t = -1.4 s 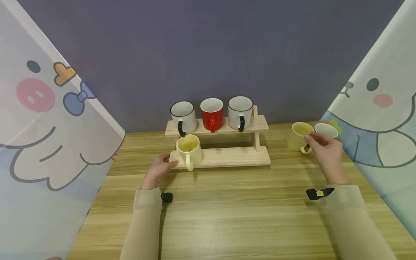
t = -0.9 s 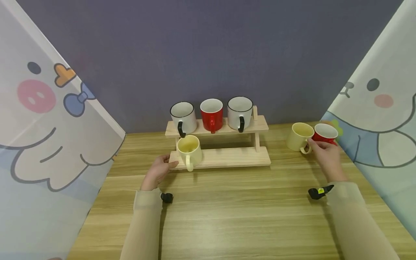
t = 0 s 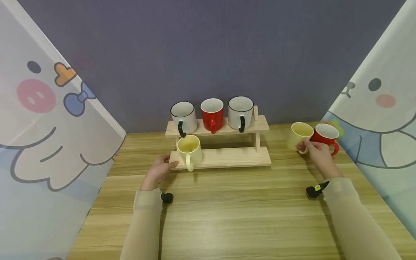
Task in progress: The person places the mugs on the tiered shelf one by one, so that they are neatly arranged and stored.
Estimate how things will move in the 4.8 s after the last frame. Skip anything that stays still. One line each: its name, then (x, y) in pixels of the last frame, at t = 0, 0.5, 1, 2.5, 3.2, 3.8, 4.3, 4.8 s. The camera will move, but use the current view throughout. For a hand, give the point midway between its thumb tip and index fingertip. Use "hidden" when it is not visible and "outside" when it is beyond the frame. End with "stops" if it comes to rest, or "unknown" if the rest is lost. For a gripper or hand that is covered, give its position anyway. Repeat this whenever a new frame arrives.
yellow mug: (300, 136) (299, 137) (298, 138) (268, 146) (240, 152) (221, 150) (218, 149) (217, 148)
right hand: (308, 143) (303, 143) (302, 144) (274, 157) (245, 165) (222, 161) (216, 162) (211, 162)

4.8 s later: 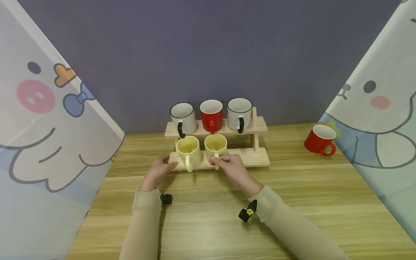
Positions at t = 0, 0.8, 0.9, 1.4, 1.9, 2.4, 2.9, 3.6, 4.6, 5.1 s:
right hand: (210, 162) (224, 159) (228, 159) (250, 149) (274, 139) (300, 135) (332, 130) (339, 144) (323, 146) (319, 148)

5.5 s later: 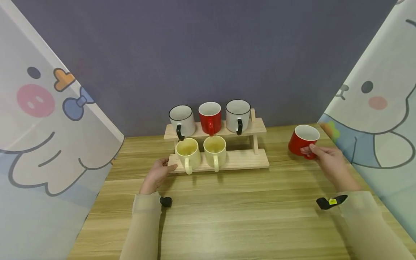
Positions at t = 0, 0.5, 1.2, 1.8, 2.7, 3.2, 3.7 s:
red mug: (304, 141) (286, 146) (254, 151) (247, 150) (243, 151) stops
right hand: (311, 149) (293, 156) (261, 162) (253, 161) (245, 161) stops

